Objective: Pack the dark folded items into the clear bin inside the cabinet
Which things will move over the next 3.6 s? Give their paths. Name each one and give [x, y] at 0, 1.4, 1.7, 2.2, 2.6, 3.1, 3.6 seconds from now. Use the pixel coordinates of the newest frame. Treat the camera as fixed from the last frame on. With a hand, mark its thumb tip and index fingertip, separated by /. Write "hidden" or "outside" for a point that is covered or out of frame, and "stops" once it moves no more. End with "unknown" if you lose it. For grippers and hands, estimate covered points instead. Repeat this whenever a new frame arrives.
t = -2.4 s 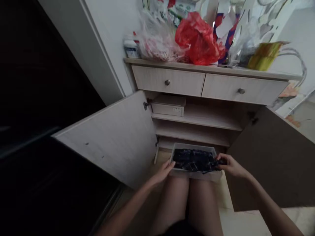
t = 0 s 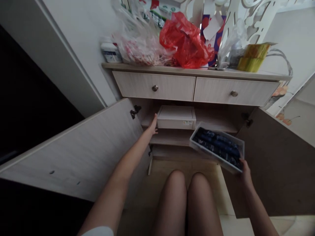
clear plastic bin: [217, 147] [205, 127] [200, 124] [198, 122] hidden hidden hidden
white plastic drawer housing: [177, 117] [173, 122] [173, 122] [174, 121] [174, 120] [176, 120] [189, 117]
black patterned folded umbrella: [216, 151] [205, 128] [200, 125] [197, 124] hidden hidden hidden
navy folded umbrella: [218, 144] [204, 124] [200, 122] [197, 121] hidden hidden hidden
dark patterned folded umbrella: [220, 138] [203, 121] [200, 119] [196, 118] hidden hidden hidden
left hand: [159, 114]/[158, 120] [154, 119]/[153, 122] [154, 119]/[153, 122] [155, 119]/[156, 122] [160, 120]/[158, 125] [162, 123]/[160, 123] [176, 120]/[174, 121]
right hand: [239, 159]/[234, 156] [217, 124]/[214, 128] [205, 120]/[203, 124] [206, 121]/[201, 121] [197, 124]/[193, 122] [195, 125]/[195, 123] [206, 120]/[207, 122]

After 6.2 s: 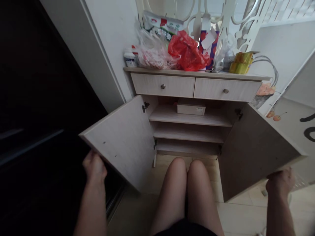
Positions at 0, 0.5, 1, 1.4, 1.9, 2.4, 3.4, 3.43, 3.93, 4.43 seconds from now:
left wooden cabinet door: [125, 140] [153, 131] [165, 127] [167, 125] stops
right wooden cabinet door: hidden [226, 135] [216, 130] [216, 128] stops
left hand: [101, 145]/[102, 149] [153, 141]/[154, 140] [183, 123]/[184, 126] [186, 118]/[187, 121] [187, 116]/[188, 118] [187, 116]/[188, 117] [181, 124]/[180, 116] [181, 125]/[180, 117] [184, 122]/[183, 116] [187, 116]/[187, 113]

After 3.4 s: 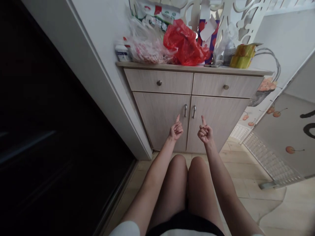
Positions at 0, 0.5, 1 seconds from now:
left hand: [179, 123]/[179, 115] [182, 120]/[182, 114] [185, 114]/[186, 111]
right hand: [203, 128]/[202, 116] [199, 124]/[199, 116] [193, 112]/[192, 113]

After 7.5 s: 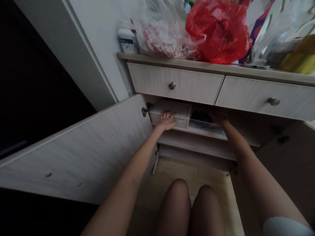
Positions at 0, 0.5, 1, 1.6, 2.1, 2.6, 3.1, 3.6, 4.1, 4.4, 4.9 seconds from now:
black patterned folded umbrella: [202, 118] [229, 113] [242, 129] [245, 132] stops
navy folded umbrella: [202, 115] [229, 111] [243, 124] [245, 127] stops
dark patterned folded umbrella: [202, 113] [229, 110] [242, 120] [245, 123] stops
left wooden cabinet door: [94, 152] [94, 152] [94, 152] [94, 152] [94, 152] [109, 162] [165, 149] [173, 141] [173, 138] stops
right wooden cabinet door: [283, 177] [283, 177] [283, 177] [283, 177] [283, 177] [278, 176] [252, 156] [239, 149] [244, 146] stops
left hand: [177, 120]/[175, 114] [177, 119]/[175, 113] [177, 119]/[175, 113] [178, 116]/[175, 111] outside/[25, 235] [53, 194]/[75, 185] [178, 164]/[178, 161] [200, 140]/[199, 139] [202, 133]/[201, 133] [202, 132]/[201, 131] [203, 130]/[201, 130]
right hand: [206, 121]/[206, 115] [229, 115]/[236, 106] [233, 124]/[247, 123] [262, 198]/[258, 187] unknown

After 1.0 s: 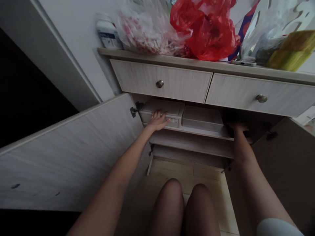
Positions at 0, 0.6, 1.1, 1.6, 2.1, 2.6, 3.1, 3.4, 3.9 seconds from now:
left wooden cabinet door: [79, 157] [79, 157] [79, 157] [92, 167] [154, 150] [164, 142] [165, 139] stops
right wooden cabinet door: [278, 174] [278, 174] [278, 174] [270, 172] [244, 154] [232, 148] [236, 144] stops
left hand: [169, 119]/[167, 113] [169, 116]/[167, 111] outside [21, 209]/[51, 196] [168, 166]/[169, 163] [192, 140]/[191, 139] [194, 133]/[193, 132] [194, 132]/[193, 131] [195, 130]/[193, 129]
right hand: [226, 122]/[239, 121] [252, 196]/[249, 185] unknown

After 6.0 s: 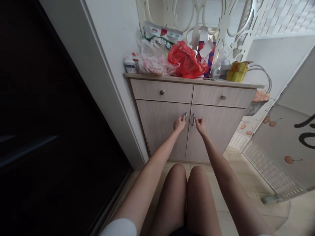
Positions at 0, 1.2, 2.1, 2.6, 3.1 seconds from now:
clear plastic bin: [192, 118] [192, 118] [192, 118] [192, 118] [195, 126]
left wooden cabinet door: [164, 131] [136, 148] [115, 142] stops
right wooden cabinet door: [215, 134] [239, 155] [255, 154] stops
left hand: [185, 116]/[185, 121] [120, 152]/[124, 154] [132, 139]/[129, 135] [181, 119]/[182, 120] [182, 131]/[180, 132]
right hand: [194, 118]/[195, 121] [255, 166]/[253, 170] unknown

